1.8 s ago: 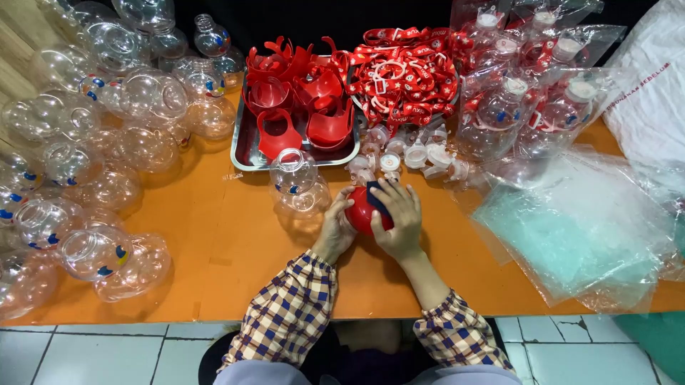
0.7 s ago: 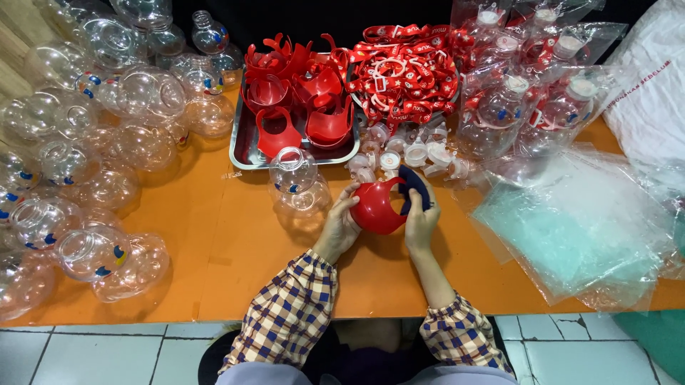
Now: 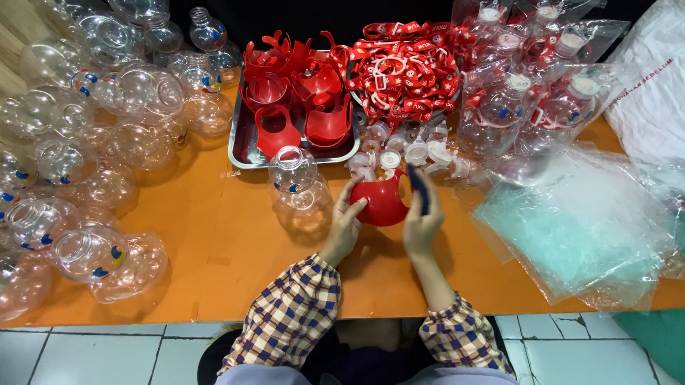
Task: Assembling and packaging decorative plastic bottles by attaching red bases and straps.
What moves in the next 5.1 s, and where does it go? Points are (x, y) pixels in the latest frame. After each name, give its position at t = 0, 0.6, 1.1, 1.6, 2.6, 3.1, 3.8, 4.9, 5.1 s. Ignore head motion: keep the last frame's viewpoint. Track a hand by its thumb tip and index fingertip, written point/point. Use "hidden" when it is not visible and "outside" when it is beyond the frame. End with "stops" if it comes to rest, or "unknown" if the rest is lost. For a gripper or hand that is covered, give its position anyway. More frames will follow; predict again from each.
dark blue cloth: (418, 190) (402, 200) (399, 201) (418, 190) (388, 203) (378, 200) (376, 189) (376, 195) (395, 184)
left hand: (364, 200)/(360, 175) (390, 223)/(357, 177) (394, 229)/(378, 182) (390, 220)/(369, 178) (385, 232)/(375, 188) (387, 227)/(366, 187) (384, 226)/(360, 185) (386, 227)/(364, 187) (389, 232)/(369, 188)
right hand: (419, 192)/(417, 173) (405, 201)/(397, 183) (402, 201)/(395, 182) (419, 197)/(422, 174) (395, 209)/(379, 192) (385, 206)/(368, 189) (385, 196)/(369, 178) (384, 202)/(367, 184) (398, 189)/(388, 170)

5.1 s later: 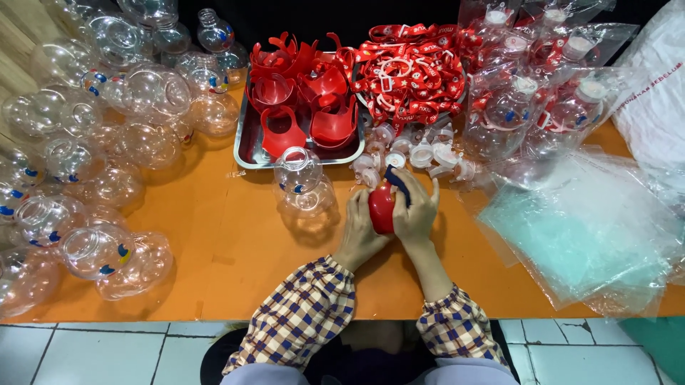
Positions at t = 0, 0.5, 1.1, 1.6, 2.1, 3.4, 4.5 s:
red plastic bottle base: (387, 207) (386, 209) (386, 208) (387, 208) (385, 205) (374, 197) (376, 193)
dark blue cloth: (398, 186) (390, 191) (397, 189) (396, 189) (379, 203) (387, 207) (369, 206)
left hand: (392, 233)/(371, 190) (391, 234)/(371, 190) (393, 234)/(371, 190) (392, 235)/(372, 191) (390, 230)/(365, 189) (390, 225)/(355, 181) (376, 216)/(352, 182)
right hand: (400, 191)/(391, 171) (395, 200)/(380, 180) (403, 198)/(391, 177) (400, 195)/(387, 176) (386, 213)/(365, 199) (393, 219)/(373, 205) (365, 230)/(348, 209)

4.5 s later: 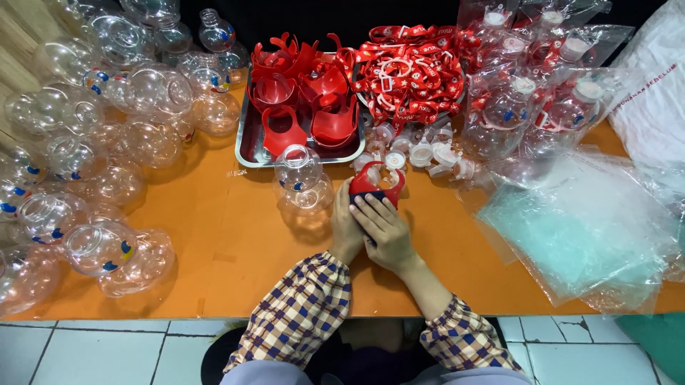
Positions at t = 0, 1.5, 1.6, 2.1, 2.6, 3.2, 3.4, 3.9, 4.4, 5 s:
red plastic bottle base: (377, 191) (383, 202) (384, 194) (377, 200) (382, 204) (388, 208) (397, 219) (400, 225) (393, 214) (391, 213)
dark blue cloth: (369, 203) (381, 207) (373, 211) (393, 207) (403, 206) (417, 203) (421, 200) (423, 205) (381, 233) (382, 220)
left hand: (377, 214)/(352, 180) (386, 217)/(366, 186) (377, 213)/(359, 185) (392, 224)/(357, 181) (401, 228)/(366, 185) (407, 234)/(372, 181) (408, 256)/(386, 186) (407, 258)/(391, 199) (395, 243)/(377, 196) (393, 240)/(383, 202)
right hand: (366, 228)/(349, 206) (382, 214)/(376, 189) (368, 228)/(355, 206) (395, 215)/(387, 192) (407, 213)/(398, 191) (422, 209)/(410, 189) (426, 206)/(415, 187) (429, 210)/(415, 194) (385, 250)/(368, 232) (380, 235)/(369, 210)

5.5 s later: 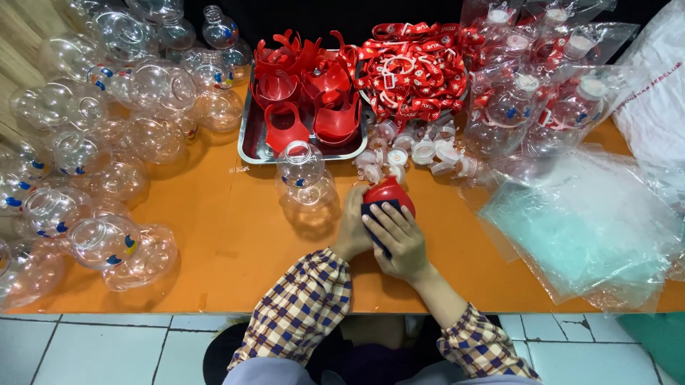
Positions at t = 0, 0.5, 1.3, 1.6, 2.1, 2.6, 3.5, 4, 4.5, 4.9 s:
red plastic bottle base: (389, 206) (382, 205) (385, 208) (384, 206) (388, 213) (387, 214) (389, 215) (392, 216) stops
dark blue cloth: (378, 222) (383, 218) (405, 208) (391, 221) (394, 217) (394, 208) (399, 207) (420, 205) stops
left hand: (387, 229)/(371, 191) (392, 233)/(368, 188) (398, 236)/(378, 193) (393, 235)/(376, 191) (397, 243)/(378, 194) (396, 240)/(375, 194) (394, 238)/(379, 195) (406, 250)/(387, 185) (403, 253)/(390, 195) (400, 248)/(388, 192)
right hand: (374, 240)/(364, 218) (380, 236)/(371, 212) (414, 223)/(401, 197) (397, 242)/(382, 219) (398, 231)/(383, 211) (395, 221)/(389, 195) (378, 222)/(394, 188) (415, 209)/(417, 190) (396, 217)/(412, 190) (408, 211)/(412, 191)

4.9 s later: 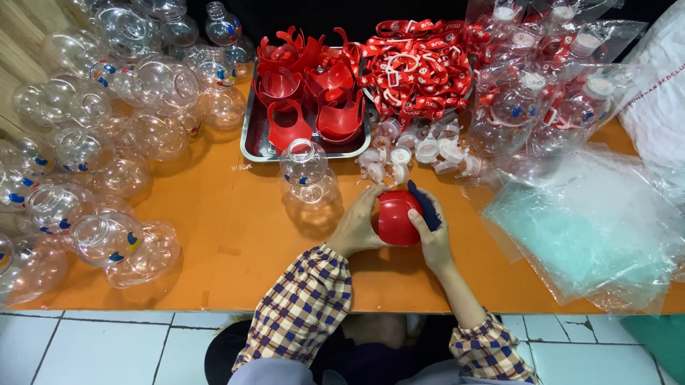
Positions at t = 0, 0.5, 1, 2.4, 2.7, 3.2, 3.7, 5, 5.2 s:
dark blue cloth: (424, 205) (420, 207) (387, 221) (384, 221) (406, 198) (403, 208) (406, 206) (401, 208) (396, 214)
right hand: (411, 209)/(416, 189) (413, 212)/(417, 192) (381, 235)/(376, 214) (381, 236)/(369, 222) (417, 212)/(403, 191) (421, 217)/(399, 203) (421, 219)/(403, 202) (425, 217)/(394, 199) (407, 238)/(391, 202)

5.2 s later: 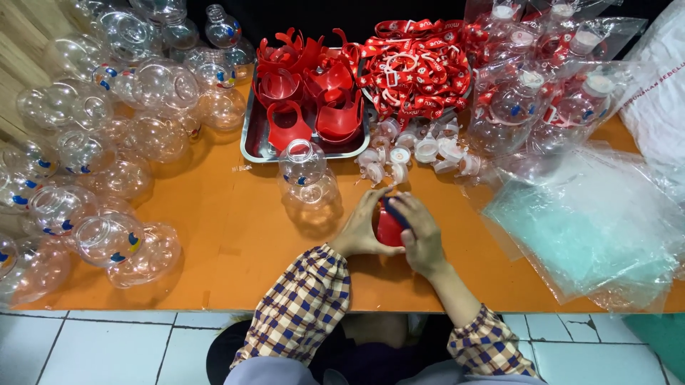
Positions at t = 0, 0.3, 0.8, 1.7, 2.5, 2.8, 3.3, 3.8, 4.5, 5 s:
red plastic bottle base: (393, 221) (390, 217) (388, 211) (390, 213) (397, 210) (397, 220) (392, 218) (390, 208) (399, 212) (383, 196)
dark blue cloth: (395, 212) (390, 213) (393, 214) (405, 209) (380, 220) (403, 186) (395, 199) (417, 201) (404, 207) (406, 206)
left hand: (402, 253)/(392, 191) (399, 246)/(387, 195) (397, 242)/(380, 195) (403, 247)/(382, 197) (397, 243)/(380, 202) (397, 244)/(381, 201) (401, 246)/(386, 199) (398, 243)/(373, 193) (402, 245)/(393, 187) (385, 214)/(373, 173)
right hand: (406, 235)/(390, 200) (403, 234)/(384, 204) (401, 242)/(384, 207) (408, 237)/(402, 196) (375, 238)/(366, 214) (416, 195)/(401, 179) (390, 209)/(384, 181) (411, 226)/(412, 183) (411, 217)/(396, 201) (404, 215)/(401, 190)

